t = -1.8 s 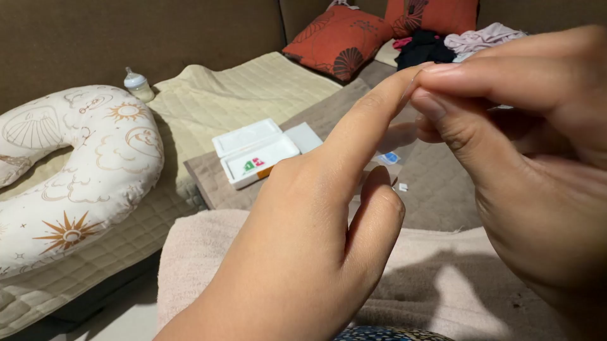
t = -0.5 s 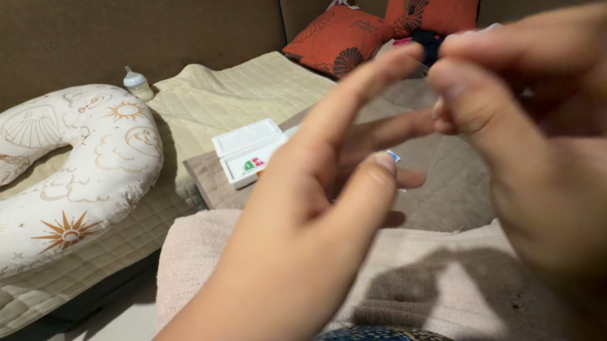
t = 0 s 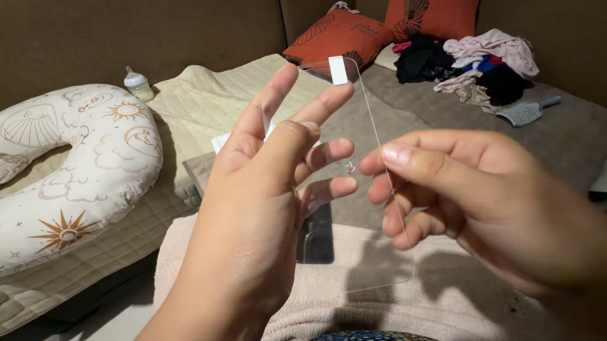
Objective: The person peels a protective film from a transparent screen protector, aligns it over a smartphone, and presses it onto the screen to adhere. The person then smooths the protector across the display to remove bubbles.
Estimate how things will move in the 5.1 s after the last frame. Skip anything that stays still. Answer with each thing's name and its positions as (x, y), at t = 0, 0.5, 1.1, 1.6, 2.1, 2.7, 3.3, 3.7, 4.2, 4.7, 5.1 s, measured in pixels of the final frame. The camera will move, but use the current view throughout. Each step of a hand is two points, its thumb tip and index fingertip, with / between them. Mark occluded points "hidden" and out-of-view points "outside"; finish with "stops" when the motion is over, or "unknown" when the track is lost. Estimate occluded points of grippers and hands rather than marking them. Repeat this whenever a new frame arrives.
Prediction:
clear screen protector with tabbed backing film: (343, 175) (352, 133) (324, 89) (323, 80) (310, 69) (314, 70) (312, 69) (310, 69) (311, 73) (312, 74) (347, 89)
left hand: (300, 120)/(293, 72) (329, 139)/(279, 96) (297, 85)/(227, 46) (366, 63)/(336, 48) (348, 57)/(299, 37) (353, 65)/(277, 32) (351, 63)/(313, 20) (343, 79)/(303, 14) (348, 87)/(299, 5) (348, 91)/(293, 20) (372, 108)/(316, 30)
right hand: (407, 151)/(372, 168) (408, 147)/(383, 144) (445, 109)/(407, 106) (450, 73)/(417, 87) (444, 75)/(419, 80) (442, 86)/(418, 87) (443, 90)/(413, 94) (447, 94)/(416, 97) (446, 100)/(417, 101) (446, 101)/(415, 106) (440, 70)/(412, 130)

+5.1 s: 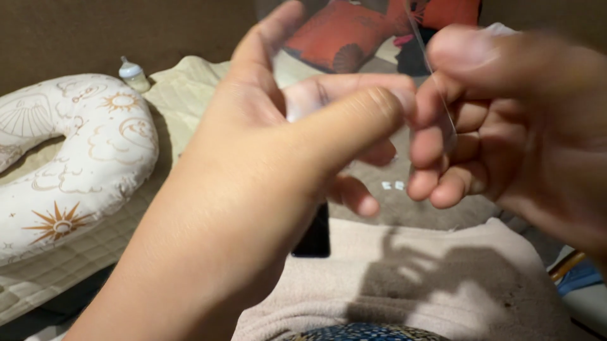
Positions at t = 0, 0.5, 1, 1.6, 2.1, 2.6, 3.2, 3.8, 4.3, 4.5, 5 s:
clear screen protector with tabbed backing film: (353, 76) (380, 88) (379, 67) (399, 122) (387, 145) (383, 149) (368, 159) (338, 103) (319, 103) (314, 101) (319, 100)
left hand: (384, 89)/(323, 12) (390, 89)/(374, 17) (265, 46)/(289, 14) (309, 109)/(336, 98) (356, 129)/(364, 61) (353, 133)/(361, 62) (360, 141)/(360, 99) (346, 76)/(334, 13) (319, 81)/(310, 20) (322, 75)/(320, 8) (315, 84)/(309, 17)
right hand: (449, 58)/(417, 121) (431, 59)/(408, 120) (405, 169)/(434, 225) (363, 87)/(365, 66) (378, 59)/(380, 33) (365, 67)/(374, 46) (372, 103)/(359, 62) (376, 53)/outside (356, 32)/outside (357, 41)/outside (375, 47)/outside

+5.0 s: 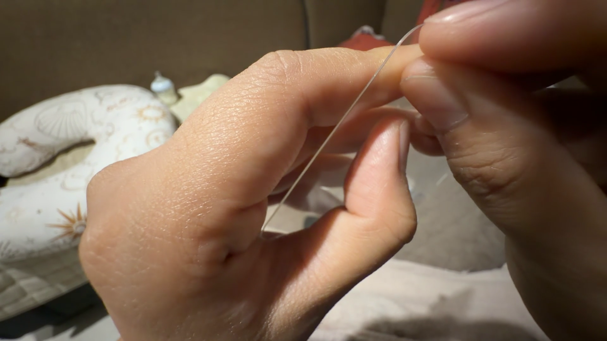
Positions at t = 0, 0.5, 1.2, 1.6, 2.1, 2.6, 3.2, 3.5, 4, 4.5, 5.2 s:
clear screen protector with tabbed backing film: (379, 147) (381, 149) (388, 148) (387, 150) (397, 154) (406, 159) (402, 135) (403, 156) (366, 198) (382, 212) (456, 178)
left hand: (384, 136)/(388, 78) (402, 140)/(409, 75) (411, 131)/(408, 59) (400, 143)/(397, 75) (409, 156)/(421, 91) (404, 138)/(408, 90) (390, 137)/(407, 83) (350, 177)/(376, 116) (344, 198)/(323, 152) (347, 178)/(362, 178) (356, 138)/(377, 174)
right hand: (438, 100)/(462, 51) (437, 101)/(456, 49) (434, 106)/(459, 52) (439, 98)/(462, 49) (441, 101)/(465, 61) (449, 105)/(477, 70) (486, 81)/(480, 56) (468, 79)/(418, 97) (418, 162)/(413, 118) (425, 161)/(409, 134) (462, 122)/(420, 98)

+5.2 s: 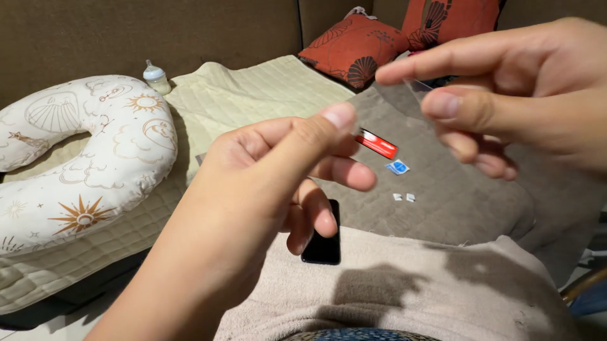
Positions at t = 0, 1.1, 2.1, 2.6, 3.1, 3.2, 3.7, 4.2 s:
clear screen protector with tabbed backing film: (436, 156) (459, 157) (439, 139) (427, 197) (432, 221) (431, 223) (422, 218) (444, 201)
left hand: (335, 117)/(358, 155) (360, 141)/(381, 179) (332, 133)/(337, 124) (316, 119)/(316, 116) (338, 125)/(338, 127) (338, 133)/(337, 135) (329, 143)/(327, 147) (319, 138)/(320, 141)
right hand: (442, 102)/(402, 79) (453, 100)/(410, 80) (447, 83)/(428, 77) (445, 128)/(351, 150) (447, 160)/(364, 166) (441, 163)/(364, 170) (430, 161)/(356, 175) (452, 131)/(365, 164)

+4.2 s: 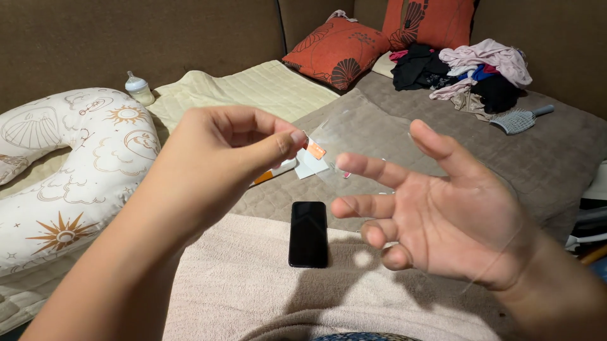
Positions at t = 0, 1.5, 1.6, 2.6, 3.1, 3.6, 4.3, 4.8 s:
clear screen protector with tabbed backing film: (417, 194) (400, 188) (399, 189) (389, 167) (389, 163) (379, 157) (389, 156) (411, 121)
left hand: (294, 141)/(297, 144) (318, 166)/(306, 169) (323, 166)/(313, 173) (372, 204)/(359, 207) (379, 219)/(365, 213) (375, 233)/(362, 225) (380, 242)/(370, 237) (291, 172)/(286, 165)
right hand: (421, 127)/(340, 164) (396, 124)/(324, 165) (396, 123)/(331, 162) (411, 108)/(344, 128) (413, 107)/(348, 126) (403, 113)/(350, 131) (413, 120)/(364, 134) (475, 86)/(403, 98)

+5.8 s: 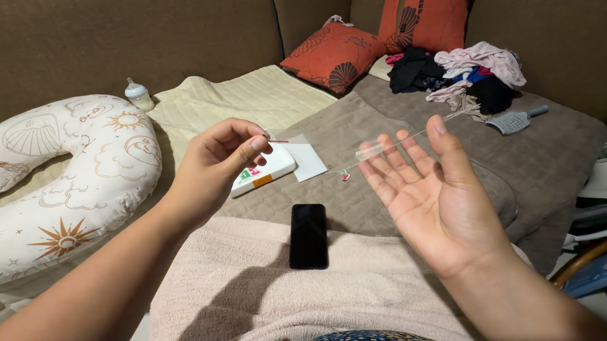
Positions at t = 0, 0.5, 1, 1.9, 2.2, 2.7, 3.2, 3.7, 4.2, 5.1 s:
clear screen protector with tabbed backing film: (398, 144) (390, 157) (378, 153) (365, 144) (363, 153) (359, 181) (367, 167) (382, 166) (387, 168) (390, 180)
left hand: (260, 142)/(265, 141) (347, 211)/(339, 200) (365, 233)/(357, 227) (326, 158)/(272, 83) (417, 266)/(382, 175) (392, 193)/(343, 126) (316, 121)/(310, 111) (336, 103)/(335, 98) (343, 110)/(336, 103) (336, 125)/(333, 120)
right hand: (440, 125)/(401, 134) (423, 107)/(366, 115) (408, 100)/(352, 109) (398, 109)/(341, 114) (394, 116)/(335, 122) (377, 140)/(323, 149) (389, 135)/(328, 145) (414, 91)/(330, 122) (426, 102)/(330, 131) (427, 111)/(336, 141)

